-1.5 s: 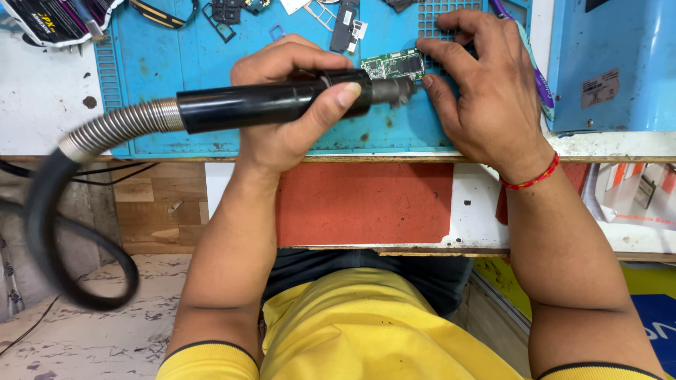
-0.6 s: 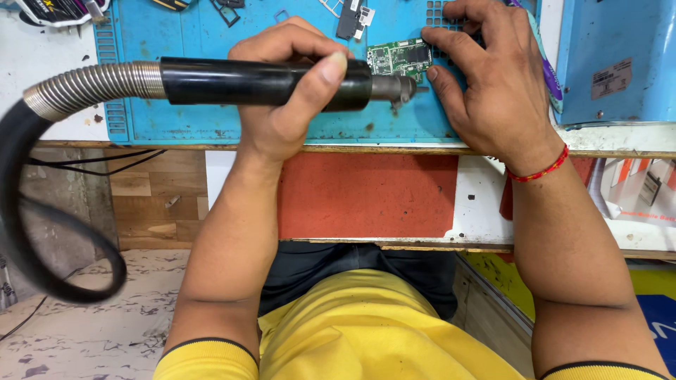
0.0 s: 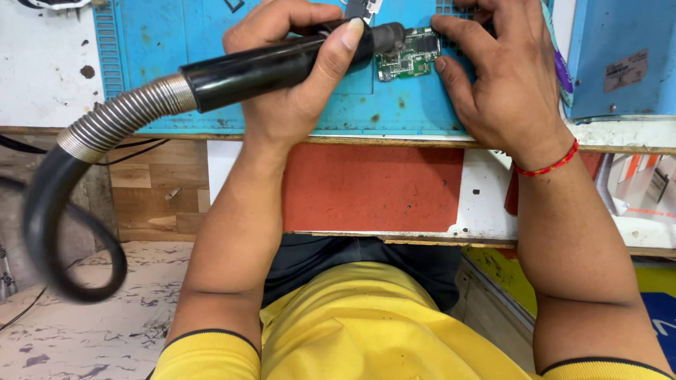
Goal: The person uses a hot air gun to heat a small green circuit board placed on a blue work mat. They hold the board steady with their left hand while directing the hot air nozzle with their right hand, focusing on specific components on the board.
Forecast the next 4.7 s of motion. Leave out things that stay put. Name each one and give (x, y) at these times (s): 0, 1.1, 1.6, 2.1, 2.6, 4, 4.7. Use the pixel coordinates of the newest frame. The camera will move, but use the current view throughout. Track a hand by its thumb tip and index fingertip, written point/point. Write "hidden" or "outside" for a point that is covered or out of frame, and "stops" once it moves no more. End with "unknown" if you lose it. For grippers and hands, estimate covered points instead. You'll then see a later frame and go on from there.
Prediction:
black hot air gun with hose: (259, 70) (250, 59) (253, 61) (271, 72) (266, 70) (260, 72) (253, 58)
left hand: (356, 44)/(344, 34) (355, 36)/(343, 25) (364, 40)/(350, 23) (371, 47)/(356, 27) (370, 51)/(354, 31) (364, 54)/(353, 37) (358, 36)/(345, 17)

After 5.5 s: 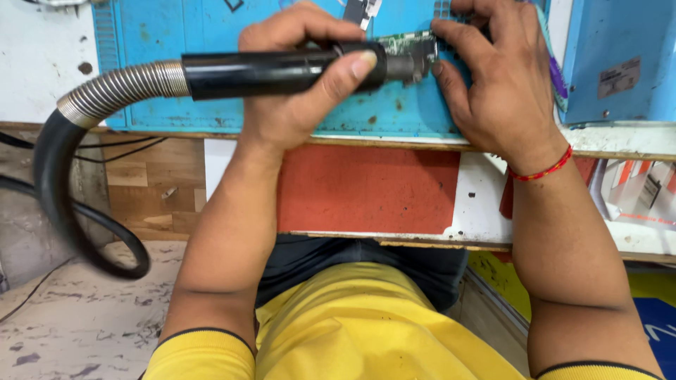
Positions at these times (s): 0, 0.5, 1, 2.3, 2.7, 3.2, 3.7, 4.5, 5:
left hand: (365, 53)/(350, 38) (360, 53)/(347, 37) (358, 53)/(346, 41) (359, 60)/(346, 46) (363, 63)/(351, 45) (356, 56)/(346, 43) (362, 58)/(348, 39) (366, 62)/(353, 39) (351, 51)/(339, 38)

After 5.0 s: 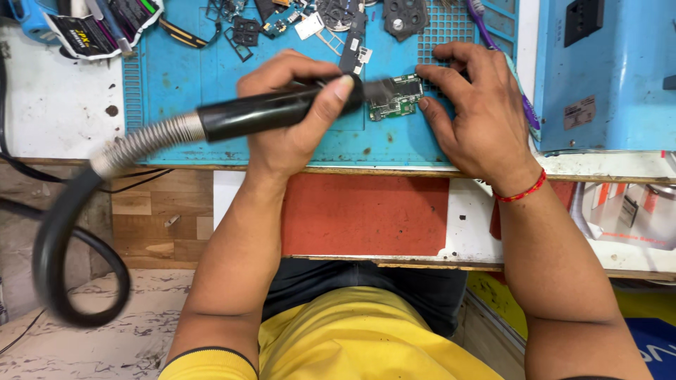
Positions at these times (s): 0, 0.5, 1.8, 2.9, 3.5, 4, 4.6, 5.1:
left hand: (346, 89)/(335, 78) (333, 75)/(326, 75) (327, 75)/(318, 67) (335, 82)/(325, 74) (339, 86)/(328, 80) (338, 87)/(329, 77) (350, 91)/(338, 77) (351, 91)/(338, 73)
right hand: (423, 103)/(422, 71) (422, 102)/(421, 70) (433, 95)/(435, 65) (429, 97)/(434, 67) (429, 97)/(434, 67) (431, 100)/(434, 69) (432, 102)/(431, 73) (429, 104)/(430, 74)

